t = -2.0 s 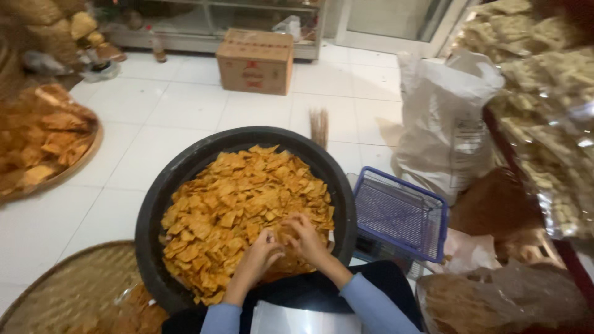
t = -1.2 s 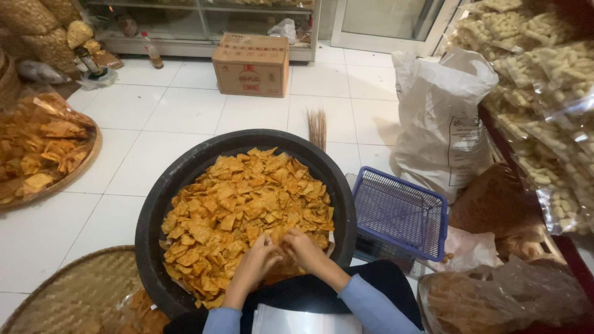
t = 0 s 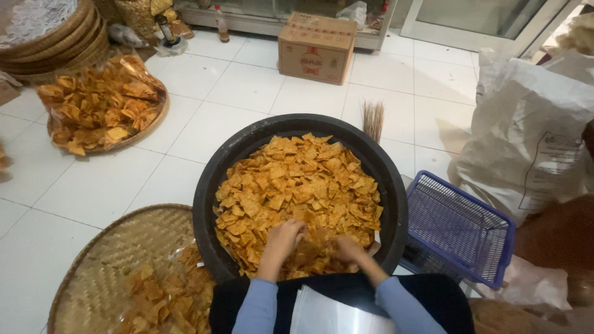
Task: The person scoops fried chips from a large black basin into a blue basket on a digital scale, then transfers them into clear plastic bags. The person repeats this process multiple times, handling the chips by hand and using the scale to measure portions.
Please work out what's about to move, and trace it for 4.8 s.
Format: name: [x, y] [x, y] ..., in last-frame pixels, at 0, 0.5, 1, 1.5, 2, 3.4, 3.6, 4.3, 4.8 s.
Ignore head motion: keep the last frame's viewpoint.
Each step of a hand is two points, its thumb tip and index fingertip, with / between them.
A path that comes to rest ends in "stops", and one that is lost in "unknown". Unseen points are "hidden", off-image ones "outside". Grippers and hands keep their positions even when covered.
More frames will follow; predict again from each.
clear plastic bag of chips: [311, 250] [320, 254] [319, 255] [326, 253] [328, 255] [452, 246] [451, 247] [452, 231] [452, 231]
left hand: [303, 234]/[303, 230] [318, 250]/[318, 245] [318, 250]/[316, 246] [319, 246]/[318, 241] [328, 254]/[327, 248] [330, 256]/[339, 238] [331, 256]/[339, 241] [323, 249]/[330, 233] [302, 239]/[303, 223]
right hand: [328, 252]/[328, 244] [334, 246]/[331, 228] [334, 244]/[332, 238] [367, 229]/[366, 223] [341, 244]/[349, 244] [473, 246]/[474, 250] [466, 252]/[474, 259] [364, 241]/[361, 231] [303, 253]/[303, 245]

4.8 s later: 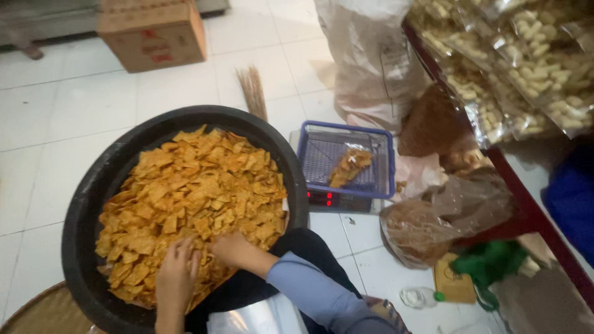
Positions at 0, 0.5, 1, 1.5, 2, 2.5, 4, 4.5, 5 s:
clear plastic bag of chips: [349, 167] [349, 167] [349, 167] [332, 158] [236, 243] [232, 251] [215, 249] [221, 254] [206, 257]
left hand: [196, 254]/[189, 238] [178, 258]/[176, 250] [182, 259]/[179, 249] [189, 254]/[188, 243] [228, 269]/[209, 233] [223, 262]/[222, 248] [204, 246]/[202, 242] [211, 252]/[209, 247] [198, 247]/[198, 241]
right hand: [219, 259]/[217, 251] [260, 202]/[260, 197] [333, 185]/[345, 184] [340, 141]/[344, 145] [244, 220]/[251, 218] [223, 230]/[225, 227] [236, 221]/[230, 219] [228, 231]/[225, 221] [244, 195]/[240, 187]

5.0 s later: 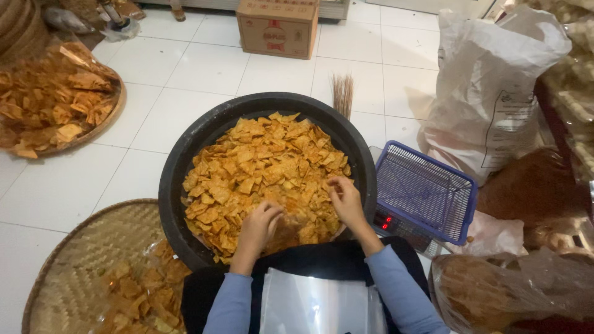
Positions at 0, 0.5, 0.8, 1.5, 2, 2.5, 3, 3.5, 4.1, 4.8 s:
clear plastic bag of chips: [290, 230] [283, 225] [255, 222] outside outside [125, 304] stops
clear plastic bag: hidden hidden hidden hidden hidden hidden hidden [308, 305] [300, 274] [299, 286]
left hand: [282, 219]/[282, 214] [280, 224]/[275, 220] [244, 211]/[239, 212] outside outside [172, 309]/[165, 301] [303, 316]/[296, 285] [262, 310]/[254, 288] [254, 269]/[247, 264] [300, 287]/[299, 282]
right hand: [332, 189]/[331, 180] [355, 199]/[352, 191] [364, 204]/[359, 196] [364, 205]/[358, 197] [355, 209]/[349, 202] [347, 208]/[343, 202] [351, 207]/[348, 201] [357, 207]/[355, 201] [353, 213]/[351, 207] [355, 217]/[352, 211]

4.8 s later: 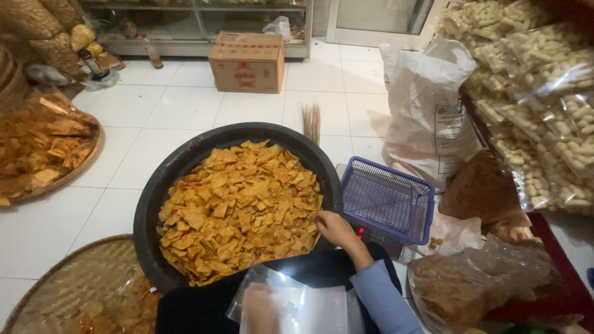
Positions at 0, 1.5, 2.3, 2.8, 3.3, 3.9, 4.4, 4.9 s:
clear plastic bag: [271, 297] [295, 308] [321, 305] [327, 305] [313, 284] [303, 288] [235, 223] [214, 232]
left hand: [271, 297]/[271, 293] [335, 318]/[320, 315] [375, 307]/[367, 315] [377, 312]/[370, 314] [364, 310]/[361, 305] [334, 302]/[336, 276] [222, 220]/[228, 210] [245, 227]/[252, 221]
right hand: [318, 223]/[315, 219] [314, 225]/[312, 220] [314, 222]/[310, 217] [315, 221]/[312, 216] [313, 219]/[310, 214] [311, 217]/[309, 212] [293, 218]/[290, 211] [253, 238]/[249, 230]

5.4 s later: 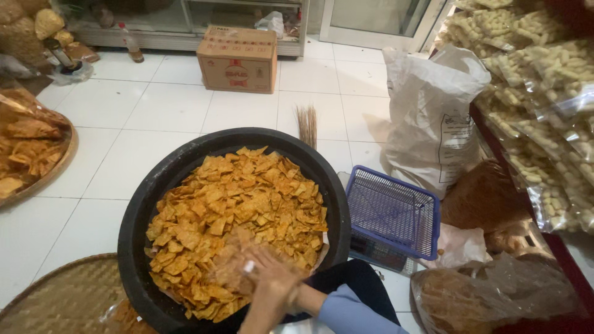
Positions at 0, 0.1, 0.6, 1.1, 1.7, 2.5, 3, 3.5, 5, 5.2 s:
clear plastic bag: [237, 264] [221, 264] [234, 262] [227, 247] [229, 250] [228, 252] [227, 255] [250, 255] [250, 262] [253, 258]
left hand: [295, 288]/[303, 278] [273, 274]/[280, 264] [225, 245]/[229, 240] [218, 236]/[220, 228] [220, 236]/[222, 230] [220, 238]/[218, 230] [222, 241]/[221, 233] [242, 242]/[241, 234] [255, 245]/[255, 236] [254, 245]/[255, 236]
right hand: [250, 282]/[236, 262] [249, 291]/[239, 273] [282, 213]/[284, 195] [278, 226]/[281, 216] [270, 224]/[278, 218] [273, 252]/[262, 235] [271, 248]/[264, 235] [269, 239]/[267, 216] [271, 259]/[265, 232] [272, 252]/[268, 229]

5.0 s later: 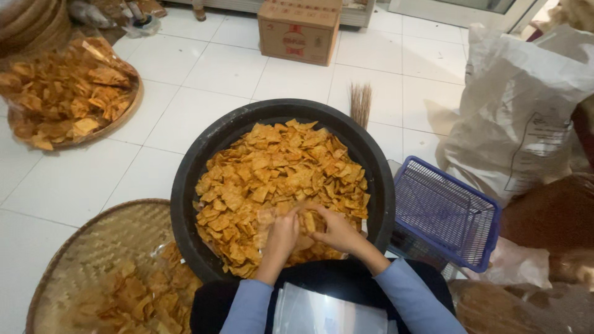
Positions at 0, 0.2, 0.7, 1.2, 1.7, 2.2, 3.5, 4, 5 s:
clear plastic bag: [290, 232] [294, 230] [306, 230] [295, 230] [294, 231] [296, 222] [305, 231] [302, 230] [300, 247]
left hand: [296, 217]/[297, 208] [296, 217]/[297, 209] [294, 215]/[295, 203] [288, 207]/[293, 191] [290, 208]/[292, 198] [285, 202]/[277, 193] [293, 213]/[287, 212] [290, 212]/[284, 211] [287, 227]/[282, 221]
right hand: [311, 234]/[308, 206] [313, 227]/[311, 204] [323, 203]/[326, 188] [289, 238]/[295, 218] [295, 242]/[298, 227] [319, 234]/[312, 220] [314, 230]/[319, 206] [320, 220]/[317, 204] [325, 236]/[316, 217]

